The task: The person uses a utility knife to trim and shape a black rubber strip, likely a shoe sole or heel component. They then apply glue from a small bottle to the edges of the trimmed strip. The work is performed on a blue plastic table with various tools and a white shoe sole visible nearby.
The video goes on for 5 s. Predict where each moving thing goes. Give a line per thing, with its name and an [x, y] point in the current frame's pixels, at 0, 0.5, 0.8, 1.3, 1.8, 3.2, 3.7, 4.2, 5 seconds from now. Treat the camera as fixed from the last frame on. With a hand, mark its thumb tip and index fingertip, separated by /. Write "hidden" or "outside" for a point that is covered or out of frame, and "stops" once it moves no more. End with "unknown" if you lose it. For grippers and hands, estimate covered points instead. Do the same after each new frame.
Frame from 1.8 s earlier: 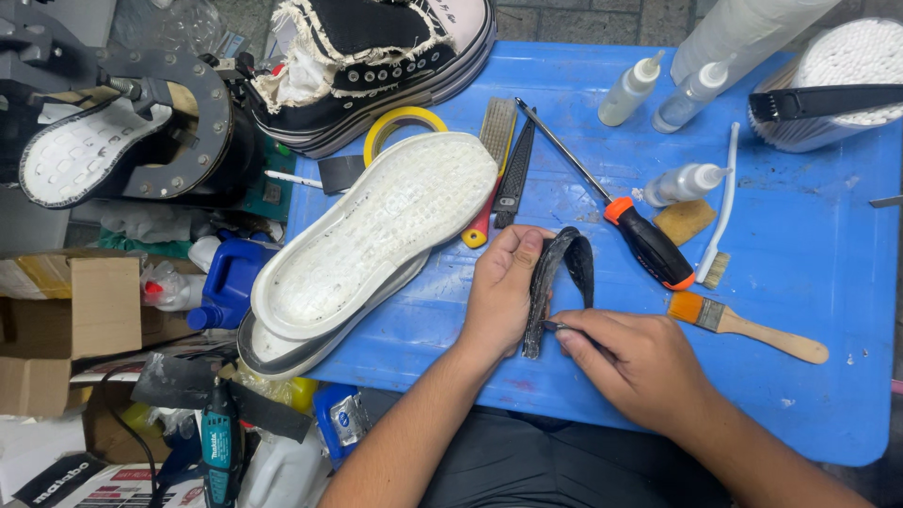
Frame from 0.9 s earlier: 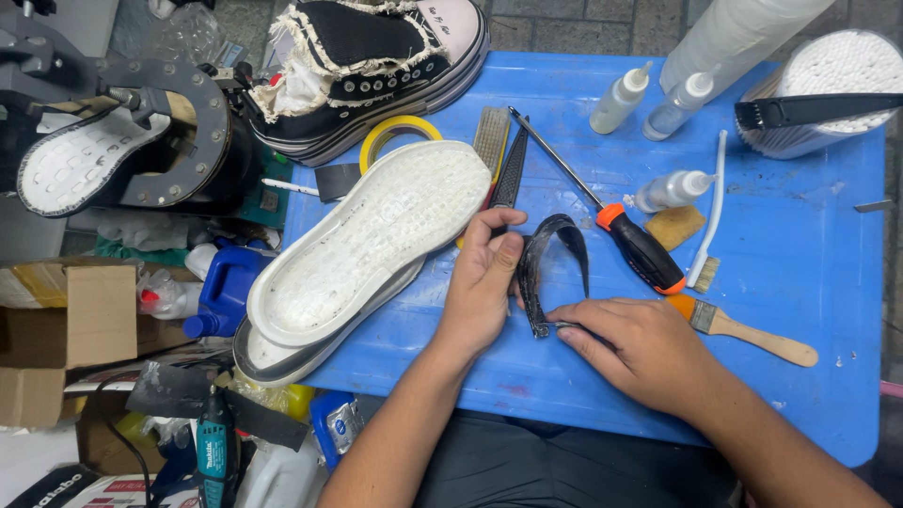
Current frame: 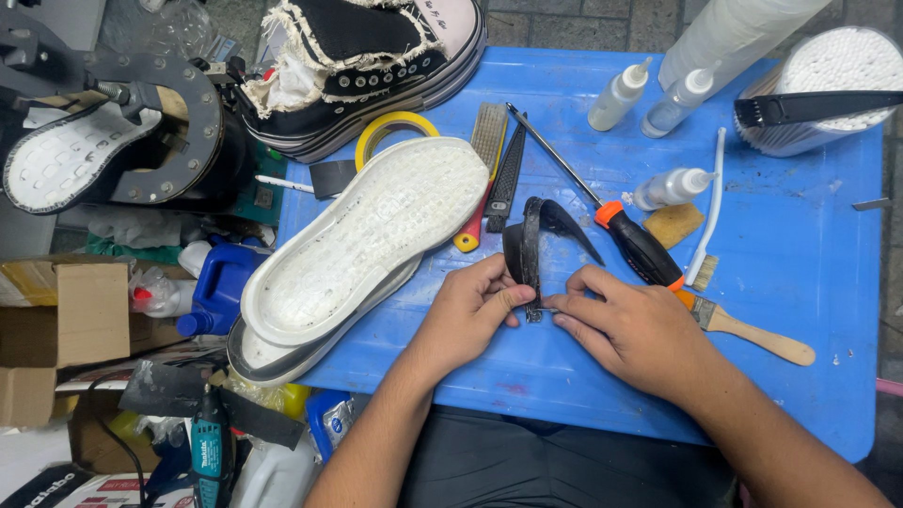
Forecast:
black rubber strip: [531, 243] [539, 238] [540, 238] [538, 236] [540, 235] [554, 222] stops
red and black utility knife: [567, 315] [563, 308] [564, 308] [564, 308] [567, 308] [618, 297] [616, 296] [621, 295] [624, 296]
left hand: [531, 293]/[531, 287] [532, 288]/[525, 289] [533, 287]/[528, 286] [531, 283]/[528, 281] [536, 279]/[527, 280] [545, 275]/[540, 262] [545, 274]/[545, 254] stops
right hand: [563, 327]/[550, 307] [559, 321]/[555, 302] [560, 324]/[555, 304] [557, 323]/[553, 305] [566, 322]/[561, 304] [575, 305]/[563, 281] [576, 310]/[560, 287] [575, 304]/[563, 284] [574, 303]/[562, 280]

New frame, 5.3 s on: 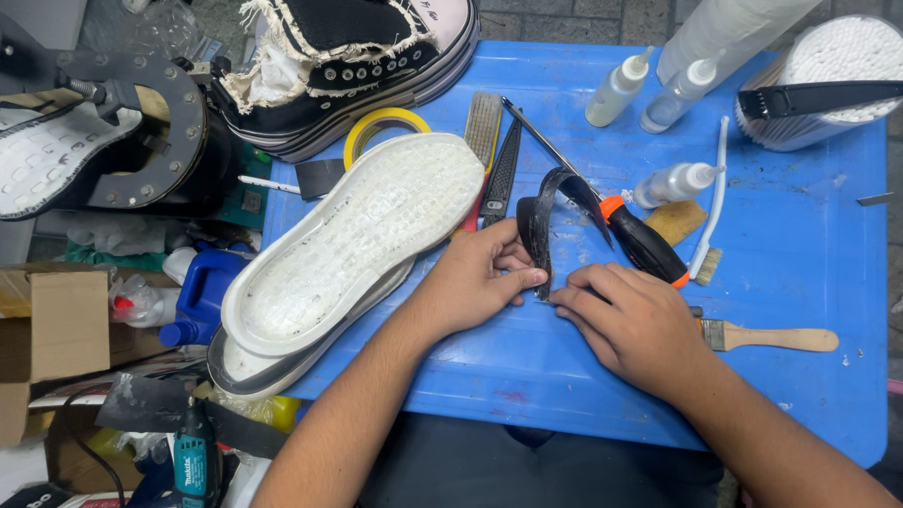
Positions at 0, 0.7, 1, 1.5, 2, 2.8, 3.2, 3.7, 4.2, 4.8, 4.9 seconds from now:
black rubber strip: [540, 219] [520, 234] [477, 257] [568, 260] [554, 248] [571, 267] [573, 265] [573, 265] [575, 270] stops
red and black utility knife: [621, 305] [631, 296] [644, 300] [655, 267] [655, 277] [655, 281] [652, 280] [654, 282] [651, 283] [659, 286] [660, 287]
left hand: [540, 275]/[537, 256] [573, 287]/[566, 246] [506, 287]/[416, 206] [578, 281]/[573, 277] [568, 270]/[584, 227] [588, 273]/[601, 230] [589, 273]/[606, 230] [589, 275]/[610, 230] [591, 278]/[612, 243] [595, 283]/[608, 274] [592, 282]/[610, 264]
right hand: [563, 317]/[559, 296] [602, 303]/[609, 277] [613, 293]/[613, 281] [625, 278]/[650, 240] [606, 267]/[611, 246] [602, 264]/[609, 234] [602, 264]/[607, 234] [605, 266]/[610, 239] [606, 270]/[611, 241] [616, 268]/[614, 243] [614, 270]/[612, 244]

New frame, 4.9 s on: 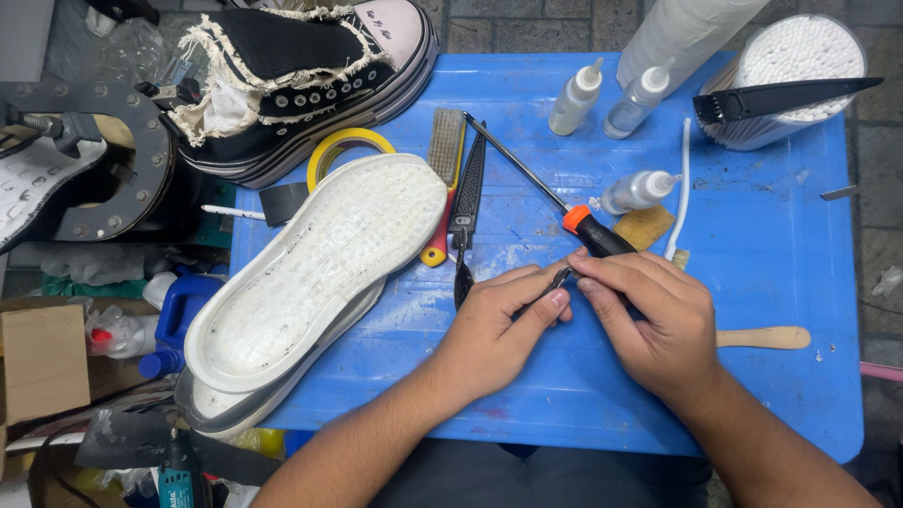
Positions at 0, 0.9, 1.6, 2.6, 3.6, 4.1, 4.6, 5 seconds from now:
left hand: [561, 298]/[580, 278] [560, 298]/[579, 273] [563, 297]/[574, 296] [558, 296]/[574, 247] stops
right hand: [582, 284]/[578, 259] [579, 285]/[578, 260] [586, 278]/[579, 253] [596, 279]/[581, 253] [583, 287]/[587, 267] [575, 293]/[578, 277] [580, 280]/[585, 267] [585, 276]/[590, 262]

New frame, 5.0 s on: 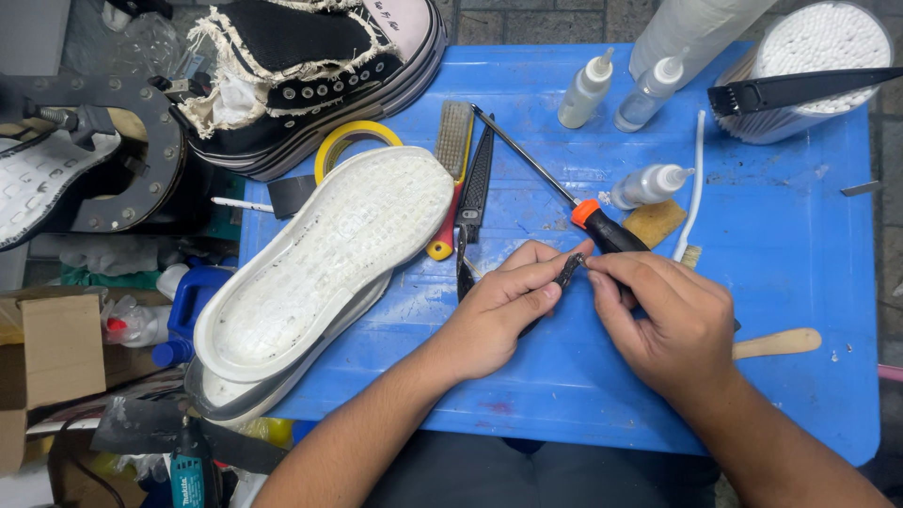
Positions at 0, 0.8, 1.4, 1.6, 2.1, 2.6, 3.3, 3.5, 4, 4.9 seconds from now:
black rubber strip: [562, 279] [557, 278] [549, 270] [548, 268] [547, 269] [541, 264] [541, 265] [552, 259] [544, 264] [543, 264]
red and black utility knife: [632, 298] [635, 305] [641, 304] [641, 308] [641, 299] [636, 303] [697, 323] [716, 321] [704, 328] [706, 319]
left hand: [559, 293]/[587, 245] [555, 288]/[584, 243] [550, 271]/[579, 238] [552, 268]/[580, 238] [547, 264]/[577, 238] [541, 253]/[572, 229] [549, 257]/[573, 226] [554, 257]/[580, 228] [550, 253]/[579, 224] [549, 246]/[576, 219]
right hand: [593, 275]/[598, 262] [576, 294]/[579, 278] [569, 297]/[569, 281] [563, 303]/[562, 291] [566, 281]/[570, 270] [555, 304]/[559, 292] [554, 306]/[556, 294] [564, 294]/[568, 281] [554, 310]/[555, 298] [554, 308]/[553, 294]

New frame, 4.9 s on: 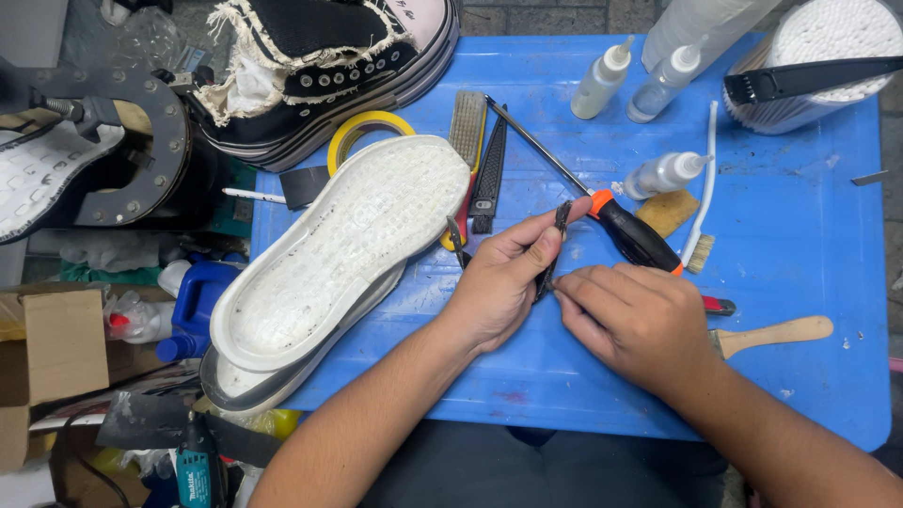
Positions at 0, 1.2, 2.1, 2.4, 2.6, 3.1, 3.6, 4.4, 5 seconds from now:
black rubber strip: [552, 254] [553, 262] [552, 260] [552, 261] [551, 260] [546, 251] [551, 266] [569, 266] [574, 274]
red and black utility knife: [717, 305] [723, 301] [726, 281] [731, 285] [708, 318] [623, 271] [618, 268] [640, 267] [652, 253]
left hand: [558, 236]/[584, 209] [555, 232]/[583, 209] [553, 229]/[586, 212] [551, 227]/[585, 209] [549, 221]/[583, 207] [508, 201]/[540, 188] outside/[667, 451] [531, 305]/[499, 254] [561, 268]/[573, 255]
right hand: [564, 297]/[563, 282] [573, 281]/[581, 269] [568, 281]/[571, 265] [571, 266]/[573, 250] [555, 324]/[555, 306] [573, 285]/[580, 257] [575, 272]/[574, 255] [593, 275]/[590, 255] [613, 271]/[626, 238]

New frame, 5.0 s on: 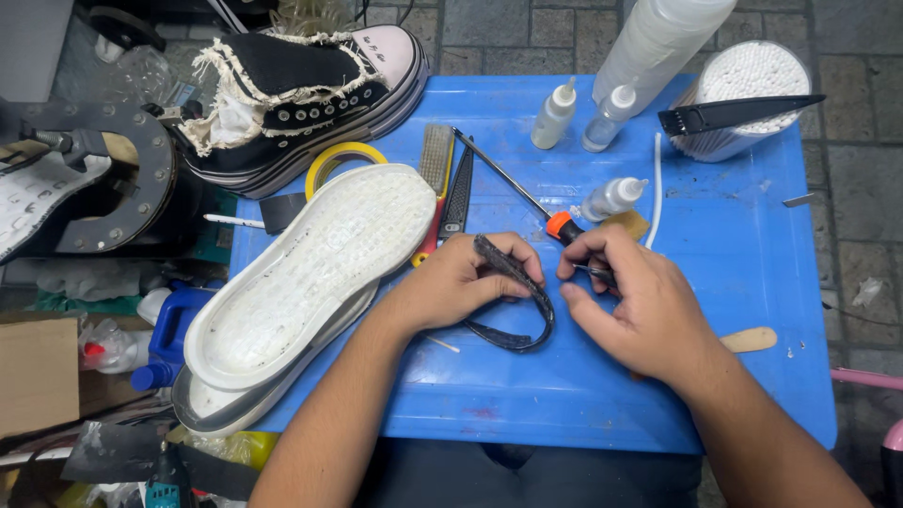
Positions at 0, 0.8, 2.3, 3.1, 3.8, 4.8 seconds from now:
red and black utility knife: [602, 275] [700, 282] [694, 293] [689, 296] [691, 299] [688, 311]
left hand: [524, 291]/[534, 279] [520, 286]/[527, 282] [516, 271]/[510, 272] [516, 276]/[510, 275] [518, 280]/[510, 277] [524, 285]/[510, 282]
right hand: [569, 292]/[579, 262] [566, 320]/[557, 303] [563, 322]/[557, 308] [559, 313]/[556, 301] [558, 316]/[556, 307] [555, 322]/[555, 313]

